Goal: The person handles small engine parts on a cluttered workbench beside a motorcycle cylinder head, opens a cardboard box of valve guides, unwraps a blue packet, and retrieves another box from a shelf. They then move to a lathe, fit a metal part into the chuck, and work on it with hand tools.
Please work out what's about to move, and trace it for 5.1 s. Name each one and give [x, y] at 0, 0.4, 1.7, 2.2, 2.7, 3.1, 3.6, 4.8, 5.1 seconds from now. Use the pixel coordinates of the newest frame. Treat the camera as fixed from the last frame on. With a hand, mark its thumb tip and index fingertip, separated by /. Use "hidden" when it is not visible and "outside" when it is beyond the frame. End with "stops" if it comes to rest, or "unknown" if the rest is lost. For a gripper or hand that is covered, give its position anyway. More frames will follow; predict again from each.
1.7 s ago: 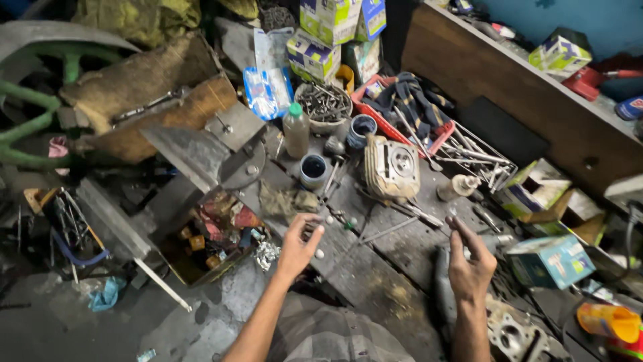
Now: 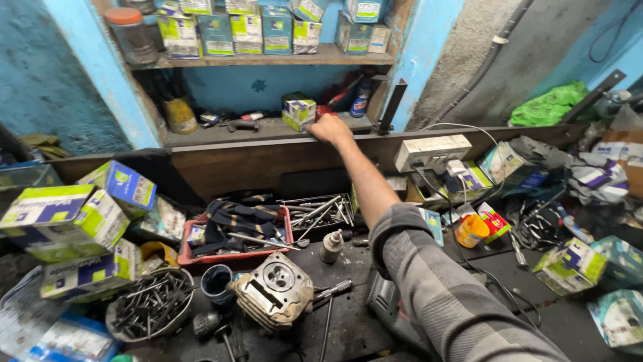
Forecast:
teal cardboard box with yellow interior: [276, 30] [276, 30] [276, 30] [270, 18] [272, 39] [318, 95] [380, 353] outside outside
right hand: [303, 124]/[314, 121] [295, 126]/[304, 120] [246, 19]/[263, 5] [254, 16]/[268, 10] [257, 26]/[272, 6] [320, 83]/[327, 57] outside/[392, 336] outside/[368, 359] [405, 324]/[394, 310]

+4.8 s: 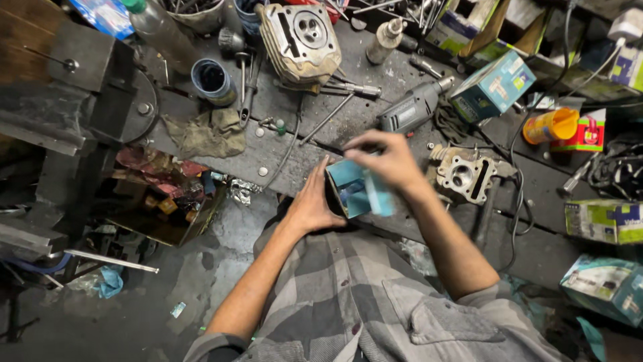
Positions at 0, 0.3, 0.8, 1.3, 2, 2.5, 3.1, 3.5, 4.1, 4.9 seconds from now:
teal cardboard box with yellow interior: [357, 188] [365, 185] [368, 184] [377, 184] [375, 184] [374, 181] [374, 181] [374, 181] [369, 184] [360, 180]
small teal and white carton: hidden [365, 185] [365, 185] [365, 185] [365, 185] [365, 185] [365, 185] [365, 185] [363, 187] [348, 190]
thin steel engine valve: hidden hidden [383, 196] [391, 200] [391, 195] [382, 188] [381, 181] [399, 173] [377, 162] [372, 153]
left hand: [345, 222]/[324, 155] [347, 198]/[337, 157] [338, 151]/[338, 139] [349, 189]/[353, 183] [354, 205]/[353, 202] [355, 201]/[361, 193] [354, 199]/[353, 193] [353, 208]/[354, 193] [356, 184]/[354, 155] [338, 161]/[339, 138]
right hand: [349, 157]/[348, 149] [401, 148]/[400, 130] [374, 213]/[386, 210] [364, 226]/[375, 206] [364, 225]/[377, 202] [376, 209]/[374, 200] [364, 209]/[371, 197] [387, 193]/[388, 187] [375, 191]/[367, 166] [369, 180]/[363, 163]

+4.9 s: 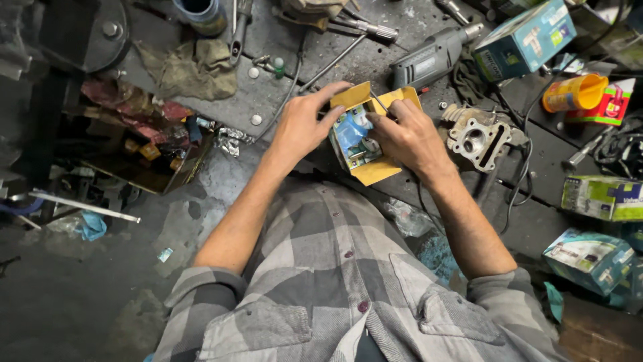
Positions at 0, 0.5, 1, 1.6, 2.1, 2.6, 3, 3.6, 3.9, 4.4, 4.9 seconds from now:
teal cardboard box with yellow interior: [364, 135] [362, 136] [368, 138] [380, 129] stops
small teal and white carton: [357, 143] [361, 144] [368, 126] [368, 184] [336, 197] [303, 243] [287, 269] [275, 280] [274, 272] [270, 235] [304, 231]
thin steel engine valve: [381, 105] [381, 102] [382, 99] [394, 155] [399, 176] [321, 252] [291, 283] [266, 302] [266, 292] hidden hidden
left hand: [341, 111]/[345, 84] [345, 110]/[350, 76] [340, 119]/[345, 102] [381, 216]/[382, 162] [341, 230]/[343, 186] [315, 261]/[302, 227] [294, 290]/[280, 259] [280, 306]/[270, 272] [270, 299]/[263, 266] [283, 296]/[241, 270] [308, 289]/[283, 269]
right hand: [373, 135]/[370, 116] [362, 114]/[377, 109] [374, 140]/[379, 111] [376, 206]/[393, 168] [381, 201]/[389, 186] [331, 267]/[320, 266] [305, 305]/[291, 294] [283, 320]/[277, 314] [284, 314]/[283, 301] [297, 220]/[284, 215] [309, 199]/[287, 206]

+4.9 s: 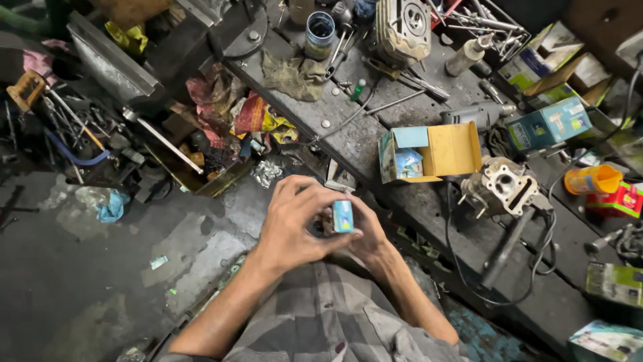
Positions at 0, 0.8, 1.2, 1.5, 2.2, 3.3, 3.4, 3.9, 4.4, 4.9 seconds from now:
small teal and white carton: [343, 216] [317, 222] [305, 225] [297, 227] stops
blue plastic packet: hidden [346, 203] [328, 196] [269, 197] [270, 224] [311, 117] [311, 116] [309, 107] [314, 108] [318, 128]
small brownish cutting tool: [383, 68] [383, 68] [383, 68] [383, 68] [376, 64] [348, 130] [342, 135] [327, 120] [383, 108] [447, 95]
left hand: [350, 235]/[342, 197] [341, 215]/[336, 208] [314, 202]/[311, 197] [268, 182]/[265, 177] [261, 210]/[255, 211] [325, 99]/[322, 89] [325, 98]/[322, 87] [322, 91]/[320, 77] [323, 91]/[323, 81] [315, 104]/[315, 99]
right hand: [352, 195]/[330, 197] [362, 190]/[339, 185] [332, 207]/[336, 197] [384, 132]/[381, 116] [387, 78]/[389, 83] [347, 130]/[349, 120] [340, 133]/[344, 130] [332, 126]/[324, 107] [327, 124]/[327, 126] [437, 89]/[442, 90]

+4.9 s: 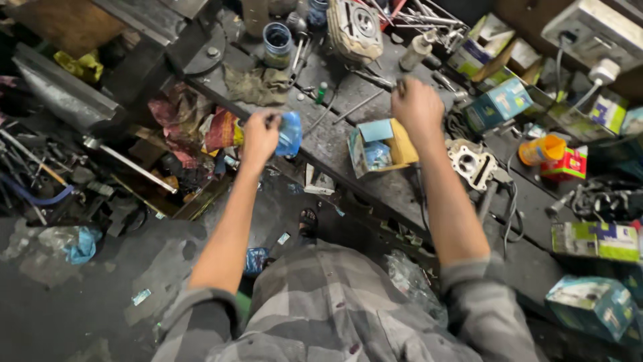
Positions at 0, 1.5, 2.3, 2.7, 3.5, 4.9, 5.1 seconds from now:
blue plastic packet: [288, 134] [286, 211] [324, 202] [324, 217] [301, 212] [298, 217] [300, 220]
thin steel engine valve: hidden hidden hidden hidden [342, 217] [378, 211] hidden
left hand: [282, 111]/[281, 106] [282, 189]/[275, 196] [311, 220]/[309, 200] [321, 225]/[318, 213] [297, 216]/[294, 204] [287, 213]/[293, 197] [289, 215]/[294, 200]
right hand: [393, 84]/[398, 84] [303, 217]/[314, 220] [329, 211]/[329, 206] [345, 192]/[322, 196] [314, 213]/[312, 204] [359, 199]/[356, 197] [386, 170]/[388, 166]

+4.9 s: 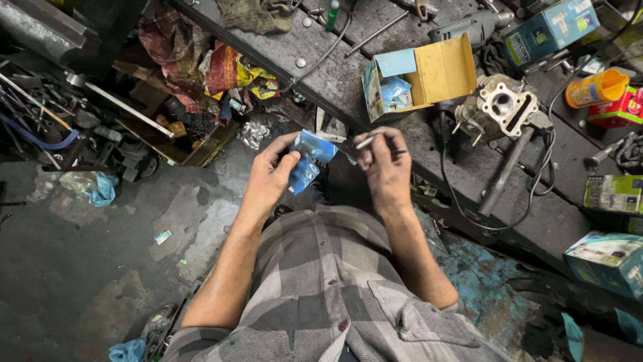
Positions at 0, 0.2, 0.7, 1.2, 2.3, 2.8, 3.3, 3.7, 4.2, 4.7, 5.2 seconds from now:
teal cardboard box with yellow interior: [414, 80] [414, 80] [414, 80] [414, 80] [414, 80] [414, 80] [430, 82] [409, 77] [406, 78] [405, 79] [403, 84]
blue plastic packet: [308, 159] [310, 161] [320, 156] [336, 164] [335, 169] [303, 167] hidden hidden hidden hidden hidden
new metal valve guide: [365, 142] [377, 142] [407, 141] hidden hidden hidden hidden hidden hidden hidden hidden
left hand: [297, 154]/[303, 137] [299, 157]/[305, 140] [311, 156]/[306, 128] [323, 156]/[326, 131] [332, 166]/[332, 146] [297, 165]/[294, 139] [403, 120]/[397, 75] [397, 113]/[388, 62] [388, 124]/[389, 51] [389, 127]/[387, 51] [394, 127]/[378, 47]
right hand: [377, 139]/[374, 137] [410, 105]/[413, 101] [386, 128]/[373, 128] [351, 141]/[321, 156] [355, 145]/[332, 152] [366, 142]/[356, 156] [498, 103]/[481, 109] [416, 106]/[425, 95] [398, 96]/[409, 87] [398, 89]/[408, 77] [417, 101]/[419, 94]

